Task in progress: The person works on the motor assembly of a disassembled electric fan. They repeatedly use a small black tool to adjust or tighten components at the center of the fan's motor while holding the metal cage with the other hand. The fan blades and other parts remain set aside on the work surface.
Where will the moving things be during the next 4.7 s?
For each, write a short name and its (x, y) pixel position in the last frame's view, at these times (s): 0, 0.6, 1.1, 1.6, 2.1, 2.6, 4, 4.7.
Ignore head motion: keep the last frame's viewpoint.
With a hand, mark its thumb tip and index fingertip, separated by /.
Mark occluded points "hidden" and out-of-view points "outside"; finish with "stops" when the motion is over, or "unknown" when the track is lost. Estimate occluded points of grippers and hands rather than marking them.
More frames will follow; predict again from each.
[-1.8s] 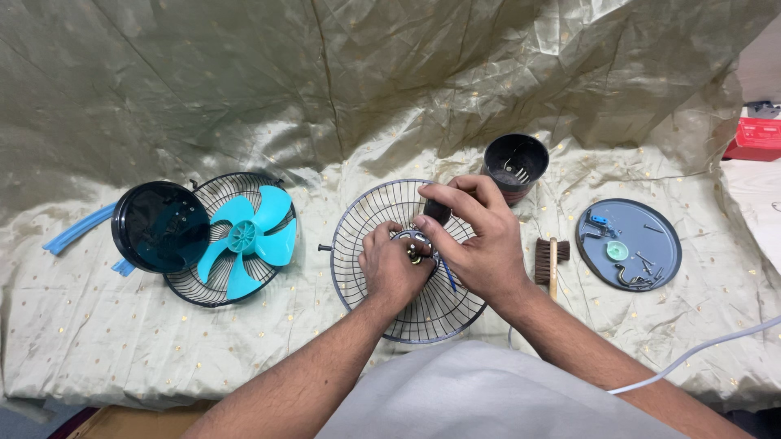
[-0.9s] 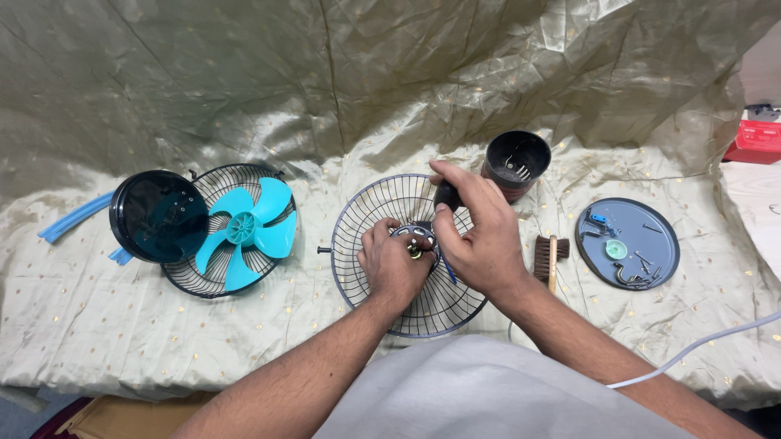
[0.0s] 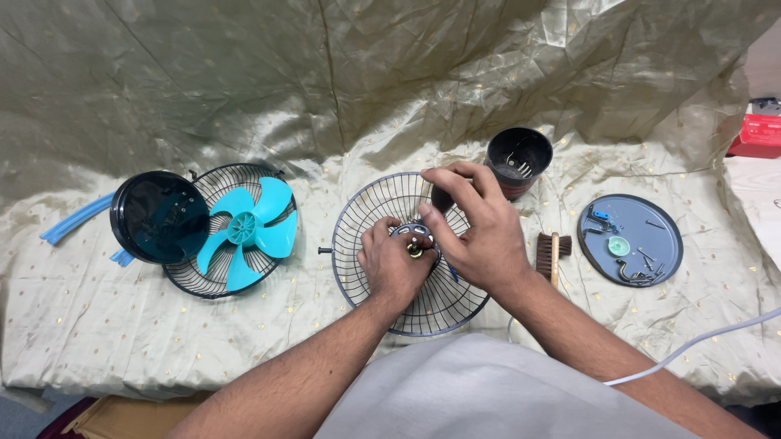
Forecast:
right hand: (431, 205)/(428, 172) (435, 203)/(437, 172) (441, 200)/(445, 169) (432, 206)/(437, 178) (436, 206)/(439, 159) (433, 205)/(435, 166) (438, 203)/(440, 155) (423, 210)/(426, 174)

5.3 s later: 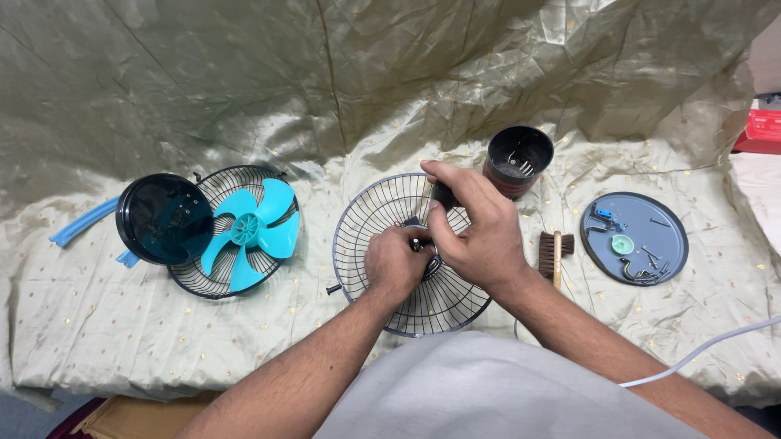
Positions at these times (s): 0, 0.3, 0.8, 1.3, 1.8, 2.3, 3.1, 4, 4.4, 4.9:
black-handled screwdriver: (441, 201) (443, 201) (439, 197) (441, 206) (438, 207) (443, 200) (460, 187) (475, 204) (453, 213) (438, 223)
left hand: (434, 252)/(430, 241) (433, 252)/(430, 241) (432, 251)/(426, 243) (432, 253)/(428, 248) (432, 252)/(428, 243) (433, 253)/(427, 245) (432, 252)/(421, 240) (406, 269)/(402, 257) stops
right hand: (432, 205)/(426, 173) (428, 204)/(431, 174) (435, 205)/(432, 164) (429, 207)/(431, 177) (426, 210)/(428, 178) (433, 204)/(432, 170) (452, 176)/(474, 131) (484, 192)/(504, 164) (454, 210)/(469, 180) (434, 226)/(442, 196)

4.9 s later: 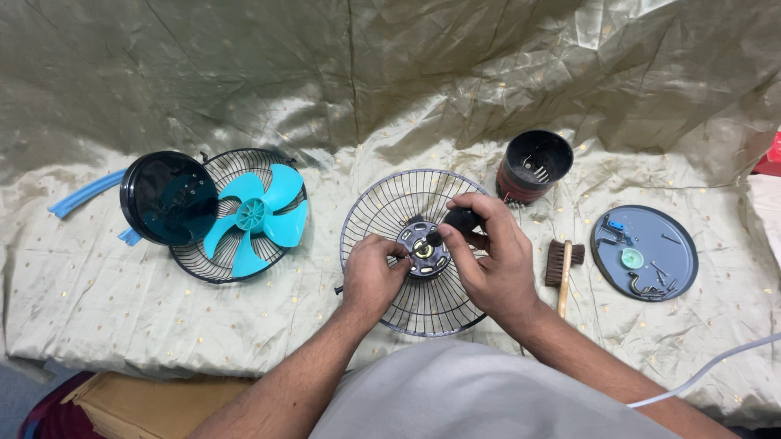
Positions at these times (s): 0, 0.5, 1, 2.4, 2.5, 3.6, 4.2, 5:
black-handled screwdriver: (448, 228) (438, 230) (433, 231) (417, 235) (416, 241) (411, 237) (398, 231) (398, 231)
right hand: (443, 230)/(454, 201) (430, 235)/(442, 203) (425, 236)/(434, 204) (415, 238)/(411, 204) (405, 241)/(403, 209) (409, 247)/(407, 210) (392, 234)/(385, 205) (387, 238)/(386, 209)

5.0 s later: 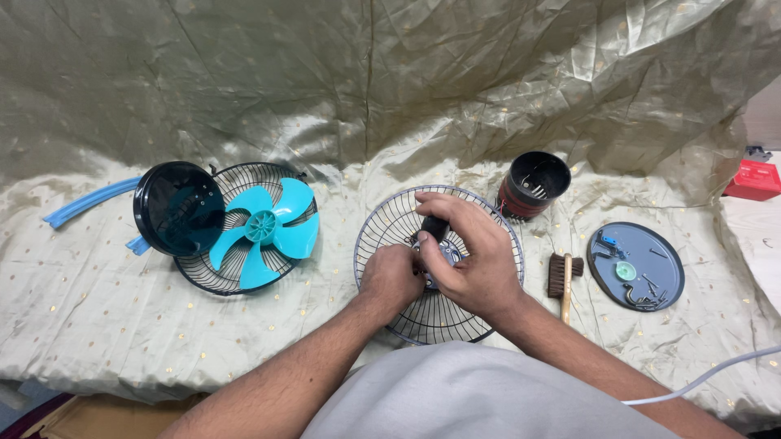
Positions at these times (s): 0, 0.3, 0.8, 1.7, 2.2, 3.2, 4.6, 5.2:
left hand: (418, 280)/(419, 276) (418, 278)/(422, 272) (423, 269)/(416, 267) (417, 275)/(413, 268) (414, 270)/(415, 264) (424, 276)/(413, 251) (420, 281)/(418, 262) (423, 274)/(413, 243)
right hand: (419, 238)/(421, 210) (431, 237)/(425, 205) (434, 248)/(427, 217) (417, 238)/(418, 197) (425, 237)/(424, 193) (413, 242)/(418, 200) (421, 240)/(424, 197) (407, 242)/(413, 205)

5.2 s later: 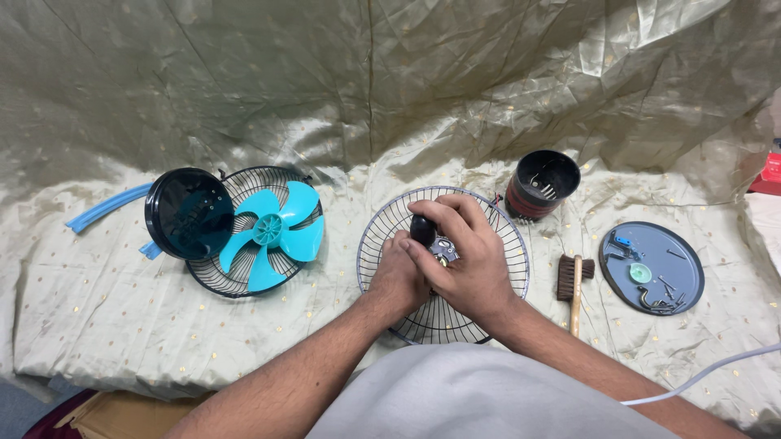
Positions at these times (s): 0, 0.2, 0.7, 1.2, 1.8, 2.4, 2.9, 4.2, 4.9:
left hand: (430, 274)/(420, 242) (426, 279)/(424, 263) (439, 270)/(422, 239) (431, 272)/(420, 241) (428, 282)/(421, 250) (428, 278)/(423, 248) (429, 282)/(424, 265) (438, 273)/(427, 252) (431, 269)/(424, 250)
right hand: (410, 242)/(415, 205) (424, 237)/(418, 198) (409, 244)/(405, 209) (415, 236)/(410, 202) (414, 237)/(415, 205) (417, 238)/(412, 204) (414, 234)/(417, 189) (409, 253)/(403, 223) (403, 248)/(409, 212)

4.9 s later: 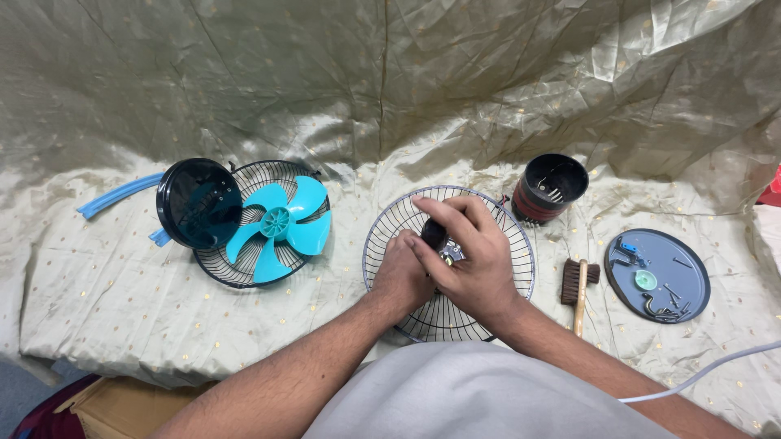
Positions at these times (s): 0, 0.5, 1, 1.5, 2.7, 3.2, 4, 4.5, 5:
left hand: (437, 266)/(430, 247) (444, 269)/(427, 240) (445, 269)/(428, 238) (446, 269)/(428, 242) (437, 272)/(430, 262) (436, 265)/(428, 245) (437, 269)/(427, 251) (431, 268)/(428, 249) (432, 280)/(425, 254)
right hand: (412, 243)/(420, 207) (409, 248)/(413, 214) (420, 247)/(414, 216) (416, 245)/(416, 213) (427, 238)/(422, 206) (415, 239)/(419, 208) (416, 240)/(412, 211) (412, 240)/(416, 212) (421, 235)/(421, 202)

